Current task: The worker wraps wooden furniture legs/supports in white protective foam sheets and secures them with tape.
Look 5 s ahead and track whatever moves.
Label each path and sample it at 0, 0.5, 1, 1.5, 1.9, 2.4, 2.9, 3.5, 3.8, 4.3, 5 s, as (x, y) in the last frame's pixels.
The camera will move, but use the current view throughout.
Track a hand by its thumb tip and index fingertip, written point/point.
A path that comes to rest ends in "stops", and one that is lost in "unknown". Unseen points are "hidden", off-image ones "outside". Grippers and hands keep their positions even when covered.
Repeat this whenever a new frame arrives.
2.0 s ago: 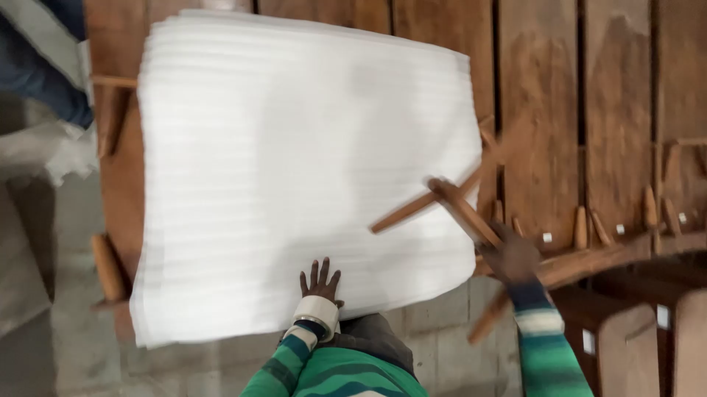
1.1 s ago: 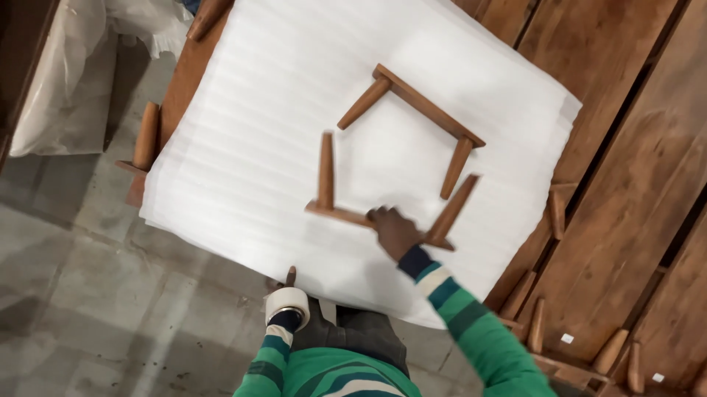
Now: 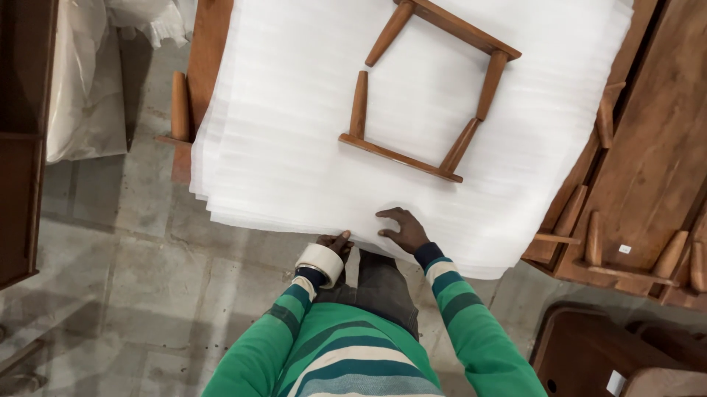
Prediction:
wooden two-legged support: (455, 33) (455, 33) (455, 33) (455, 33) (455, 33) (455, 33) (455, 33) (435, 45) (473, 26) (420, 116) (415, 113)
white foam sheet: (403, 99) (403, 99) (403, 99) (403, 99) (403, 99) (405, 105) (404, 93) (413, 80) (418, 84) (443, 65) (443, 65)
roll of clear tape: (320, 264) (316, 261) (344, 256) (343, 238) (345, 239) (364, 188) (355, 118) (327, 170) (324, 155) (324, 137) (329, 147)
left hand: (345, 232)/(345, 239) (350, 236)/(346, 244) (381, 238)/(389, 200) (365, 225)/(373, 220) (365, 230)/(376, 227) (394, 175)/(398, 175) (384, 101)/(384, 98) (357, 152)/(344, 113) (353, 150)/(341, 103) (355, 115)/(359, 107) (364, 125)/(353, 104)
right hand: (379, 234)/(377, 214) (381, 218)/(377, 213) (392, 207)/(388, 203) (433, 180)/(423, 169) (440, 177)/(423, 163) (453, 209)/(455, 180) (457, 122)/(460, 117) (451, 55)/(453, 51) (496, 51)/(497, 38) (434, 123)/(432, 115) (449, 131)/(436, 118)

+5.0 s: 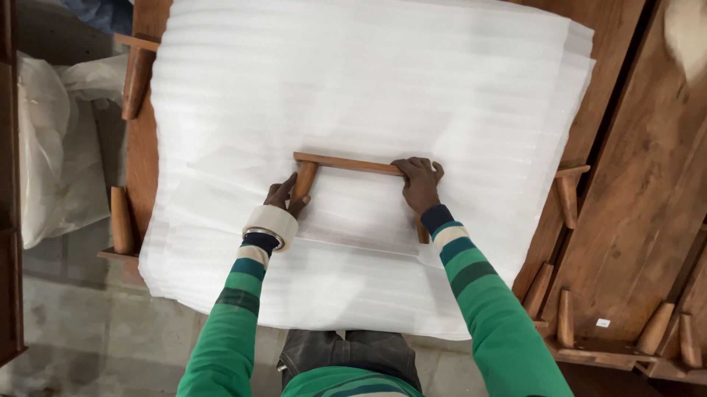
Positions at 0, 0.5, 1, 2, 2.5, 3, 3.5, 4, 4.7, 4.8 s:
white foam sheet: (359, 143) (359, 143) (371, 126) (347, 211) (345, 217) (338, 200) stops
roll of clear tape: (271, 226) (274, 229) (288, 221) (323, 267) (324, 270) (336, 261) (326, 266) stops
left hand: (305, 197)/(294, 172) (308, 196)/(296, 174) (335, 187)/(306, 132) (339, 258)/(344, 250) (353, 250)/(343, 236) (350, 257)/(357, 237) (346, 254)/(343, 227) (346, 252)/(342, 225) (348, 251)/(345, 225) (343, 254)/(349, 230)
right hand: (410, 177)/(395, 165) (515, 112)/(559, 94) (496, 211)/(503, 180) (374, 256)/(372, 244) (379, 244)/(373, 232) (355, 271)/(365, 255) (446, 258)/(433, 243) (434, 254)/(435, 262) (433, 234)/(421, 228) (430, 236)/(422, 227)

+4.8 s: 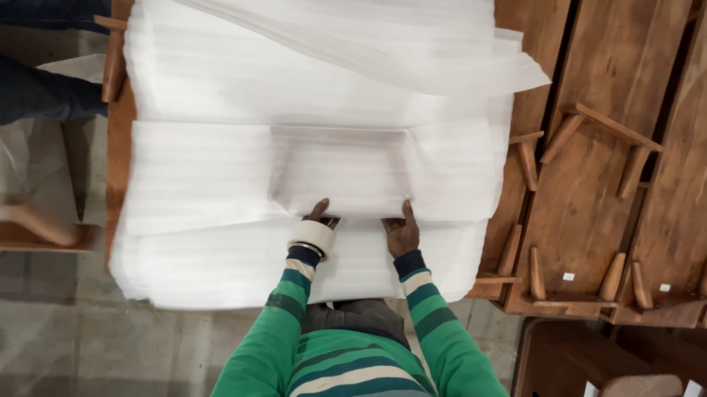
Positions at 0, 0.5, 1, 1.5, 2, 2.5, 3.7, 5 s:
white foam sheet: (326, 173) (333, 180) (305, 179) (308, 192) (297, 194) (307, 192) (325, 184) (341, 175)
roll of clear tape: (312, 238) (249, 253) (270, 248) (267, 239) (261, 255) (264, 243) (225, 243) (265, 211)
left hand: (326, 230)/(331, 206) (248, 213)/(252, 214) (268, 225)/(258, 213) (246, 220)/(243, 227) (232, 216)/(220, 217) (246, 212)/(236, 206) (215, 218)/(205, 215) (267, 181)/(267, 169)
right hand: (407, 202)/(398, 199) (403, 215)/(398, 213) (254, 170)/(254, 135) (252, 204)/(245, 201) (226, 194)/(214, 180) (236, 211)/(222, 203) (250, 219)/(224, 206) (285, 204)/(274, 186)

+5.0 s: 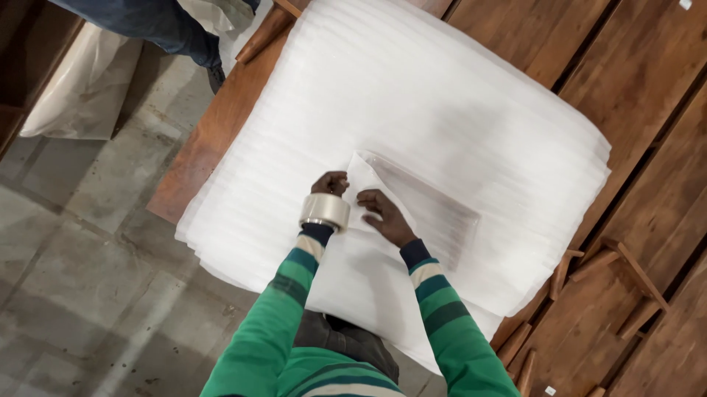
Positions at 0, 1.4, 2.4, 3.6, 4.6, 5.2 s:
white foam sheet: (418, 215) (403, 211) (409, 216) (403, 222) (391, 220) (386, 220)
roll of clear tape: (325, 212) (379, 204) (429, 231) (405, 229) stops
left hand: (346, 188)/(350, 179) (338, 175)/(338, 183) (370, 198)/(364, 172) (467, 246)/(464, 240) (447, 279)/(453, 267) (452, 270)/(455, 264)
right hand: (362, 216)/(359, 197) (365, 215)/(386, 198) (425, 259)/(428, 236) (436, 280)/(440, 291) (458, 287)/(479, 299) (447, 271)/(448, 267)

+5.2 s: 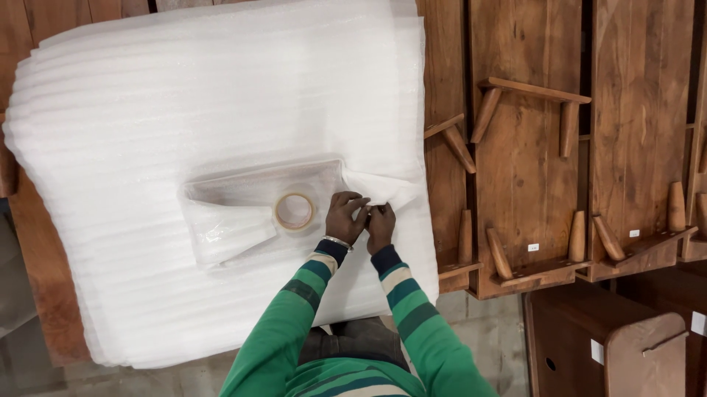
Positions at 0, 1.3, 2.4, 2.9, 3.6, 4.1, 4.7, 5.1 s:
white foam sheet: (276, 212) (276, 198) (269, 195) (272, 194) (274, 192) (280, 190) (285, 196) (285, 195)
roll of clear tape: (294, 212) (294, 212) (346, 196) (355, 188) (368, 183) (390, 181) (403, 180) (400, 184)
left hand: (366, 208)/(367, 199) (354, 220)/(349, 213) (298, 202)/(302, 209) (296, 208)/(299, 208) (269, 213)/(233, 192) (353, 197)/(349, 184) (366, 187)/(369, 185) (363, 186)/(367, 183)
right hand: (372, 206)/(371, 200) (308, 232)/(312, 220) (340, 217)/(338, 212) (343, 196)/(343, 199) (348, 195)/(352, 196) (370, 192)/(371, 168) (375, 191)/(374, 190) (374, 199)/(375, 201)

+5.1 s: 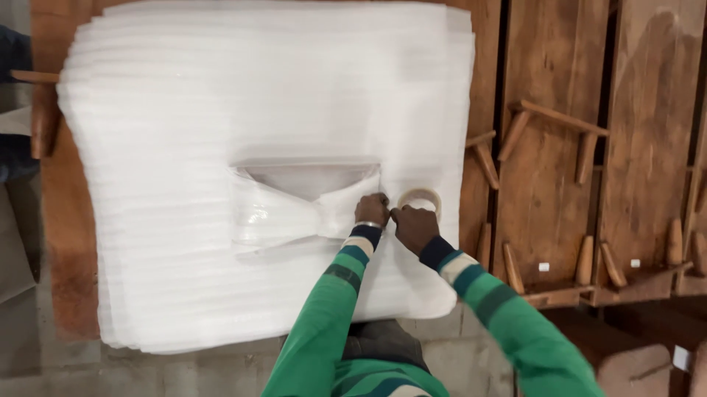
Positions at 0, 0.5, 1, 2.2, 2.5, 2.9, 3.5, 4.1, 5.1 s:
white foam sheet: (308, 205) (306, 201) (309, 199) (313, 4) outside outside (331, 8) stops
roll of clear tape: (420, 206) (477, 217) (465, 210) (470, 225) stops
wooden two-legged support: (474, 285) (474, 285) (474, 285) (474, 285) (474, 285) (474, 285) (474, 285) (474, 285) (509, 330)
left hand: (384, 204)/(388, 202) (389, 222)/(380, 207) (308, 214)/(268, 198) (304, 234)/(270, 182) (308, 240)/(273, 190) (311, 240)/(276, 195) (317, 255)/(279, 206) (340, 353)/(347, 298) (329, 318)/(346, 282)
right hand: (398, 217)/(398, 220) (469, 213)/(474, 202) (468, 203)/(485, 194) (362, 61)/(349, 55) outside outside (474, 303)/(477, 295) (449, 270)/(459, 263) (491, 334)/(483, 324)

